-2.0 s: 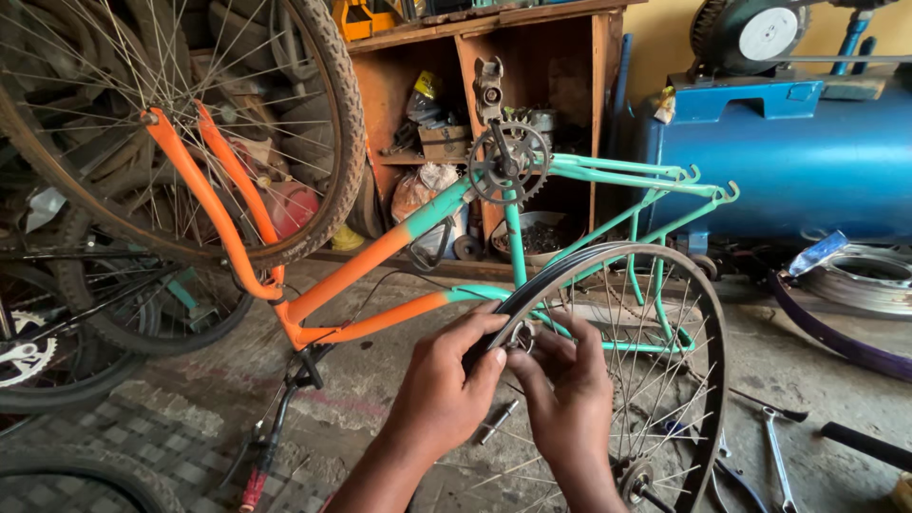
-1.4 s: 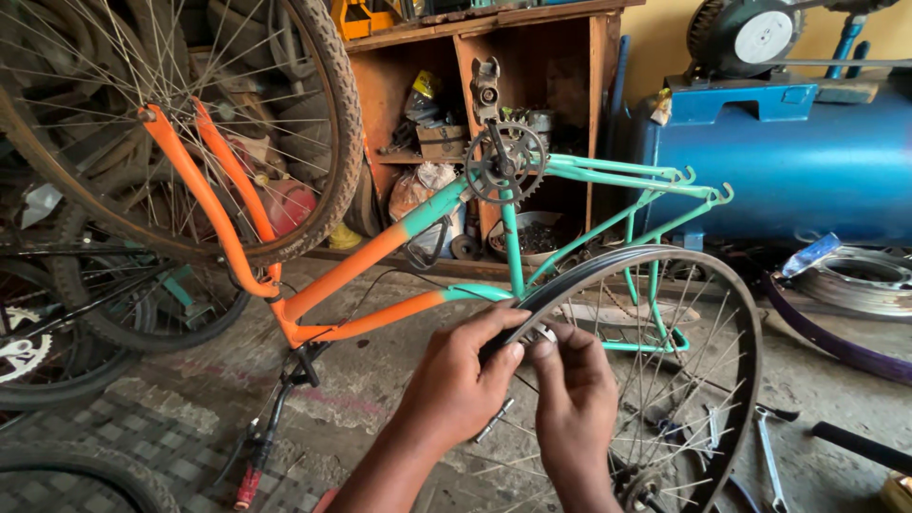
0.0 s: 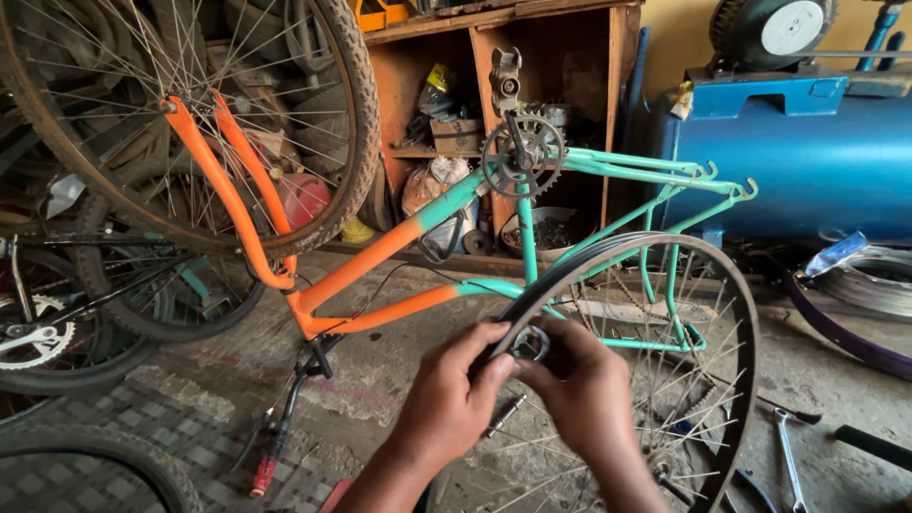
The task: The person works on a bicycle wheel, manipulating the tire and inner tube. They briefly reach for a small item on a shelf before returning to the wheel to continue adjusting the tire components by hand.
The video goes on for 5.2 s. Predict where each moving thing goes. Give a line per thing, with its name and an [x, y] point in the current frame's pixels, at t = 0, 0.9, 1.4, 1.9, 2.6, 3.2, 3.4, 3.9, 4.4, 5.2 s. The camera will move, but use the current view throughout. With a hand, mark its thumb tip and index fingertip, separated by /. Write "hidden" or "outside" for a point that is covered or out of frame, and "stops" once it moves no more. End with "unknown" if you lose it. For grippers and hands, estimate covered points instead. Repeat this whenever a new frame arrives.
bare spoked bicycle wheel: [624, 388] [635, 392] [626, 403] [589, 396] [614, 393] [621, 394] [630, 396] [631, 393] [631, 389] [588, 397]
small round metal spoke wrench: [530, 343] [542, 335] [582, 315] [560, 334] [525, 339] [537, 336] [544, 339] [543, 332] [484, 371] [521, 348]
left hand: [509, 356]/[506, 329] [496, 400]/[482, 330] [521, 364]/[527, 313] [488, 353]/[491, 307] [501, 357]/[507, 311] [506, 360]/[521, 310] [513, 360]/[528, 311] [511, 350]/[526, 305] [488, 364]/[511, 314] [473, 373]/[488, 321]
right hand: [514, 362]/[532, 326] [552, 341]/[559, 337] [598, 315]/[611, 319] [565, 355]/[563, 352] [518, 356]/[535, 349] [516, 356]/[531, 352] [525, 348]/[553, 332] [541, 352]/[543, 329] [512, 388]/[517, 367] [498, 496]/[520, 455]

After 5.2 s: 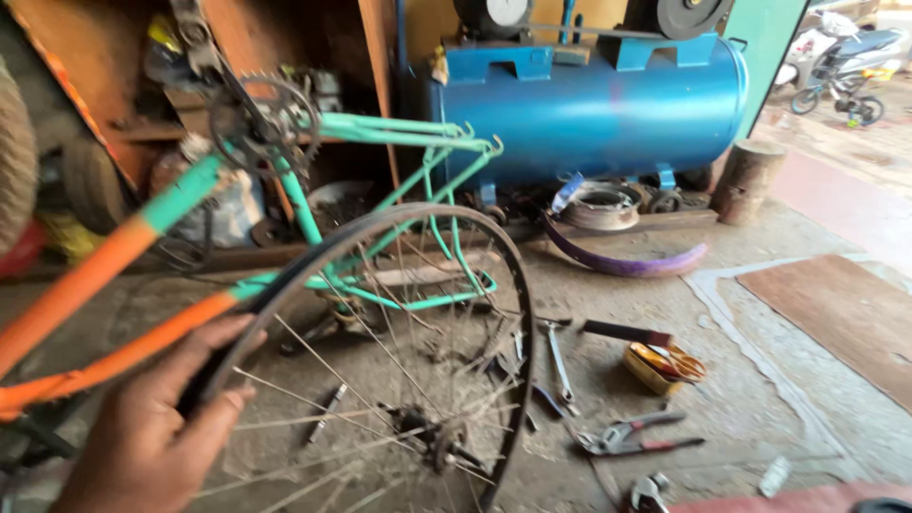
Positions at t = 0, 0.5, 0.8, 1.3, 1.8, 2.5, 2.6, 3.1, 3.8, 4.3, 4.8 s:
bare spoked bicycle wheel: [378, 373] [399, 375] [387, 371] [385, 368] [377, 370] [369, 373] [371, 372] [376, 371] [351, 383] [345, 387] [346, 389]
small round metal spoke wrench: [266, 354] [295, 332] [298, 341] [309, 337] [302, 337] [308, 342] [310, 338] [329, 311] [280, 341] [276, 330] [278, 333]
left hand: [239, 393]/[250, 326] [250, 384]/[243, 338] [259, 373]/[254, 332] [266, 372]/[259, 333] [264, 373]/[260, 335] [260, 379]/[265, 332] [261, 379]/[262, 327] [267, 401]/[259, 341] [240, 356]/[240, 312] stops
right hand: outside/[226, 501] [277, 352]/[310, 327] [287, 368]/[312, 336] [301, 360]/[327, 322] [295, 362]/[322, 312] [318, 324]/[301, 347] [318, 343]/[314, 331] [339, 304]/[329, 315] [269, 353]/[291, 341] [260, 355]/[276, 303] [266, 362]/[284, 310]

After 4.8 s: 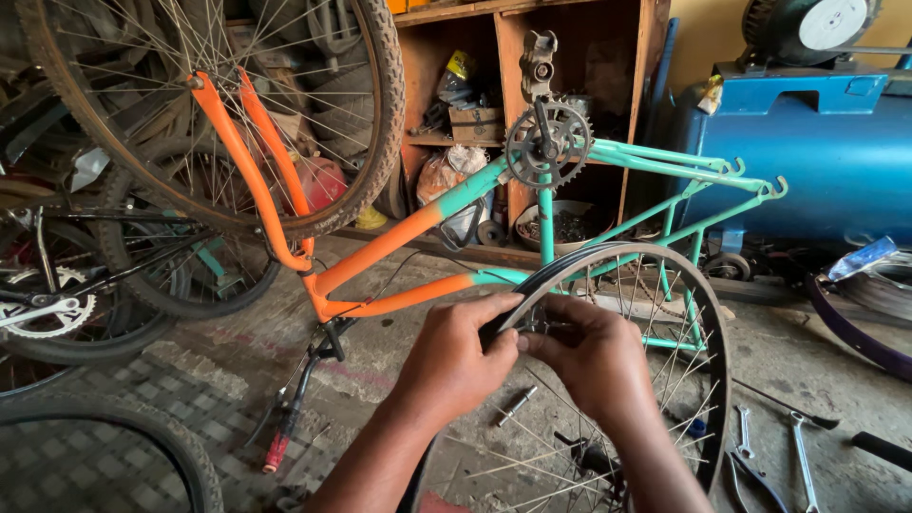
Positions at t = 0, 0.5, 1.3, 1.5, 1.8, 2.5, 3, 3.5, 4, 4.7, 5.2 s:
bare spoked bicycle wheel: [596, 392] [600, 393] [601, 390] [611, 388] [613, 388] [620, 390] [618, 390] [628, 391] [630, 391] [657, 397] [617, 395]
small round metal spoke wrench: [533, 322] [544, 315] [547, 322] [524, 336] [530, 340] [538, 337] [541, 340] [547, 333] [554, 331] [612, 310] [628, 316]
left hand: [513, 331]/[518, 298] [521, 332]/[527, 297] [499, 350]/[499, 318] [506, 348]/[506, 321] [508, 350]/[512, 322] [510, 348]/[516, 315] [514, 346]/[521, 315] [524, 345]/[531, 313] [536, 346]/[548, 307] [543, 363]/[554, 319] [526, 348]/[533, 305]
right hand: [521, 344]/[539, 304] [554, 319]/[541, 310] [550, 340]/[560, 334] [522, 348]/[534, 345] [540, 325]/[530, 328] [530, 360]/[529, 318] [530, 361]/[525, 313] [528, 354]/[540, 314] [559, 345]/[564, 337] [621, 330]/[628, 327] [633, 352]/[631, 337]

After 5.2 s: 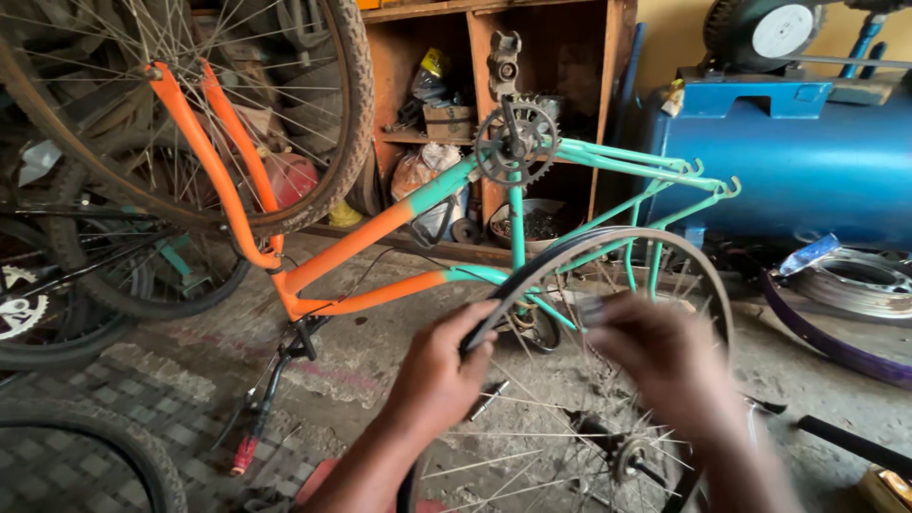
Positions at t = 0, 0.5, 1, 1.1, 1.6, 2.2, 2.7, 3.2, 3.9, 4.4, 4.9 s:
bare spoked bicycle wheel: [577, 385] [590, 375] [594, 378] [596, 377] [605, 378] [604, 381] [577, 378] [572, 378] [589, 381] [570, 376] [577, 376]
small round metal spoke wrench: [589, 309] [512, 326] [522, 326] [524, 326] [536, 332] [528, 325] [534, 308] [505, 322] [519, 325] [510, 324] [496, 329]
left hand: [491, 341]/[499, 299] [485, 344]/[493, 302] [492, 346]/[500, 302] [494, 345]/[504, 301] [501, 349]/[513, 303] [498, 350]/[510, 303] [487, 343]/[491, 305] [479, 337]/[485, 300] [491, 336]/[501, 295] [466, 345]/[470, 291] [466, 348]/[478, 286]
right hand: [593, 343]/[592, 329] [508, 346]/[516, 344] [533, 338]/[525, 341] [535, 337]/[530, 338] [512, 333]/[522, 310] [532, 336]/[519, 317] [555, 301]/[540, 299] [514, 331]/[504, 322] [506, 329]/[524, 327] [503, 345]/[513, 338] [486, 352]/[496, 339]

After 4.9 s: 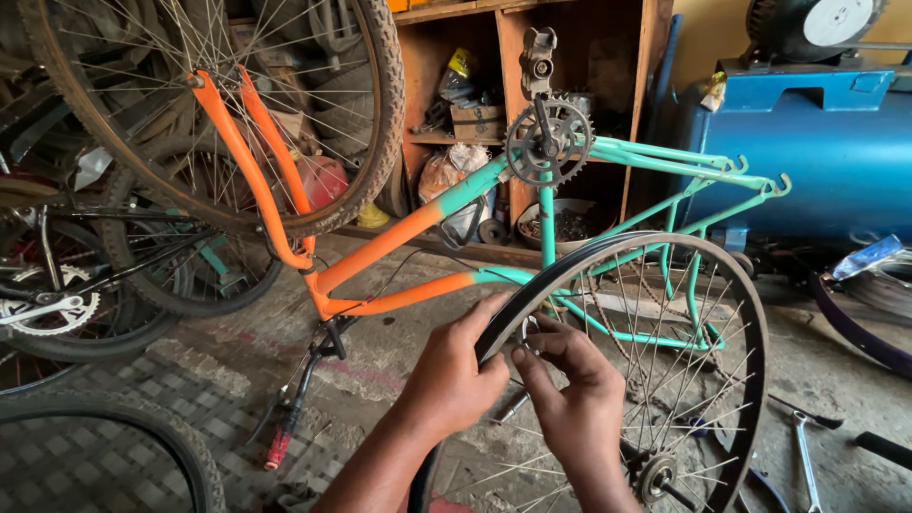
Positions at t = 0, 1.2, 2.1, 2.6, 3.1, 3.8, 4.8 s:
bare spoked bicycle wheel: [616, 385] [623, 387] [630, 384] [648, 386] [620, 380] stops
small round metal spoke wrench: [529, 333] [540, 345] [554, 337] [564, 329] [607, 294] [564, 317] [582, 330]
left hand: [498, 353]/[511, 290] [521, 347]/[523, 298] [530, 364]/[534, 299] [530, 356]/[540, 306] [524, 337]/[526, 298] [527, 364]/[543, 288] [513, 353]/[514, 316]
right hand: [519, 357]/[529, 345] [523, 352]/[537, 320] [536, 336]/[545, 314] [560, 337]/[567, 318] [613, 306]/[618, 310] [579, 321]/[574, 315] [611, 310]/[597, 319]

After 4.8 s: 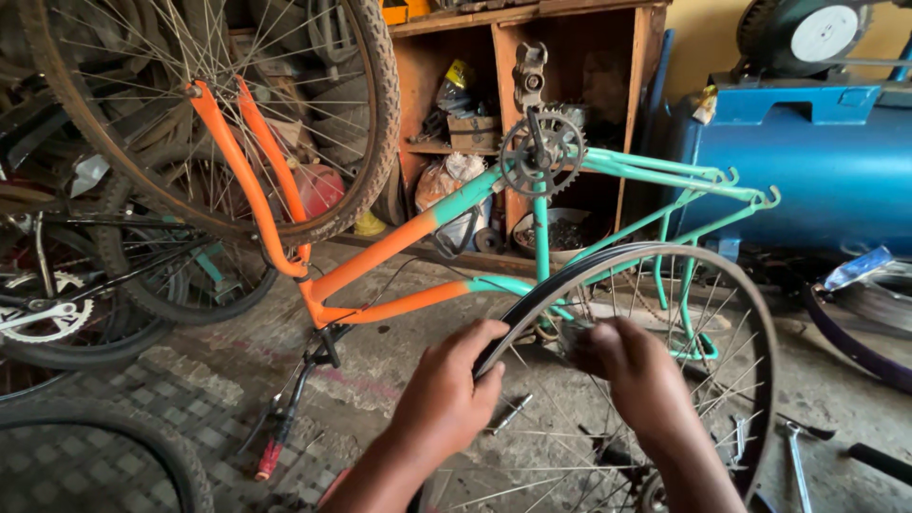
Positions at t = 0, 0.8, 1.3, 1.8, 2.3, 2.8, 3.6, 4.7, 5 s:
bare spoked bicycle wheel: [616, 392] [606, 400] [613, 404] [596, 402] [598, 400] [606, 402] [630, 405] [619, 400] [617, 399]
small round metal spoke wrench: [573, 339] [518, 332] [537, 327] [550, 322] [507, 338] [538, 341] [559, 335] [604, 328] [546, 339]
left hand: [503, 362]/[505, 325] [491, 338]/[512, 291] [504, 335]/[529, 290] [485, 357]/[498, 302] [477, 357]/[497, 312] [492, 354]/[517, 307] [513, 350]/[539, 302] [512, 351]/[525, 314] [506, 347]/[518, 316]
right hand: [601, 320]/[588, 328] [543, 322]/[518, 320] [526, 329]/[549, 340] [561, 327]/[567, 333] [518, 350]/[518, 350] [516, 344]/[536, 329] [536, 334]/[565, 342] [598, 351]/[617, 348] [542, 359]/[558, 353]

